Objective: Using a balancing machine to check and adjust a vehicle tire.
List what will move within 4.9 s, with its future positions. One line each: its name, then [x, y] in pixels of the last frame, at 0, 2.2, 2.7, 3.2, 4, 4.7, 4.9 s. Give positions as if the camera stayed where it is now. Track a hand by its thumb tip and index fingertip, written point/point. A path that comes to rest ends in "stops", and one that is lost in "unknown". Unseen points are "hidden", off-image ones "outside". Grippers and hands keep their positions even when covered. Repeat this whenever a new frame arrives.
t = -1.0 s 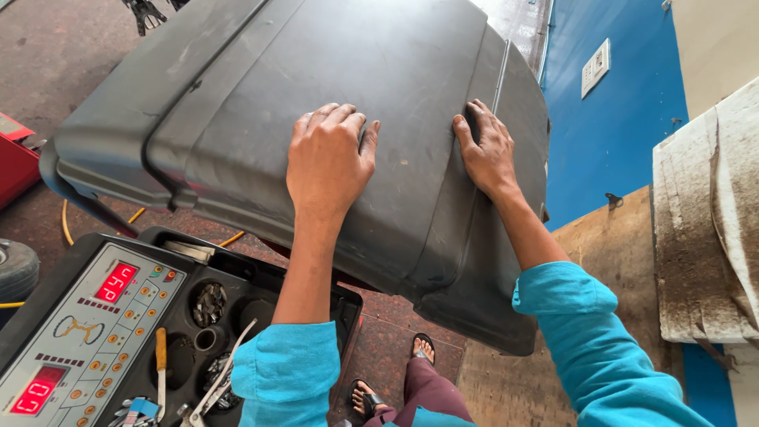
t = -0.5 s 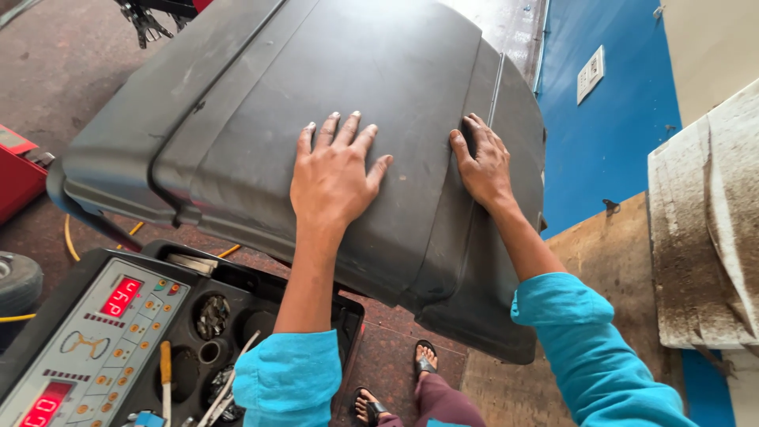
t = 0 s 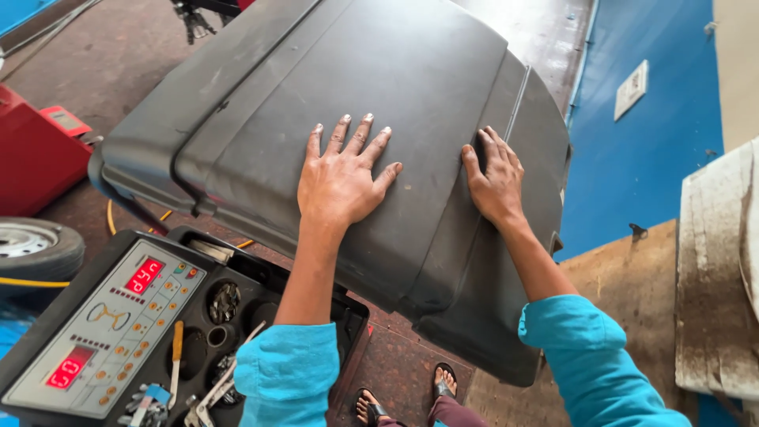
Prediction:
black tire on a steel rim: hidden [352, 233] [370, 221] [368, 213] stops
left hand: [397, 164]/[385, 127] [310, 282]/[310, 277] [354, 229]/[327, 259] [304, 204]/[296, 238] [300, 206]/[297, 235] stops

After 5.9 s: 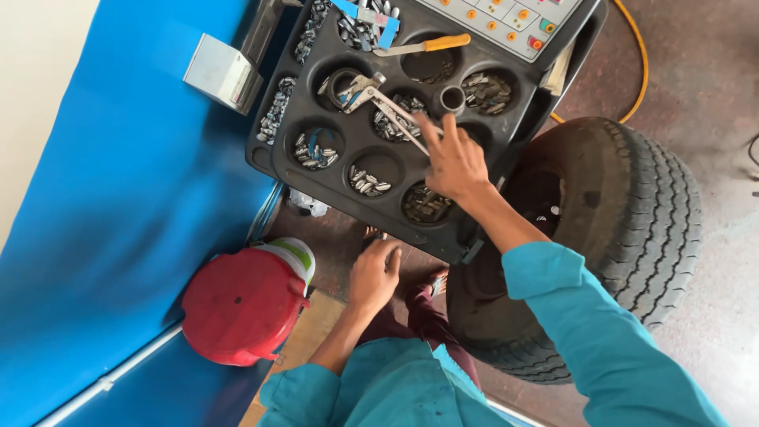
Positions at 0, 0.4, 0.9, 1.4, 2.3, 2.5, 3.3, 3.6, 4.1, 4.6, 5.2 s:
metal wheel weight pliers: [389, 109] [513, 123] [649, 222] [637, 226] [662, 245] [661, 242] [525, 208] [517, 191] [536, 219] [544, 210] [486, 161]
left hand: [400, 252]/[402, 245] [401, 220]/[400, 213] [407, 206]/[403, 197] [414, 212]/[408, 203] [538, 235]/[540, 234] [540, 237]/[542, 235] [540, 242]/[537, 234] [537, 239]/[530, 231] [536, 238]/[523, 237] [542, 237]/[529, 237] [531, 255]/[519, 241]
right hand: [440, 170]/[422, 116] [541, 191]/[559, 160] [636, 280]/[661, 275] [629, 279]/[652, 273] [640, 292]/[662, 284] [643, 289]/[668, 283] [576, 232]/[554, 203] [568, 226]/[543, 193] [587, 239]/[554, 207] [581, 216]/[565, 200] [563, 210]/[538, 182]

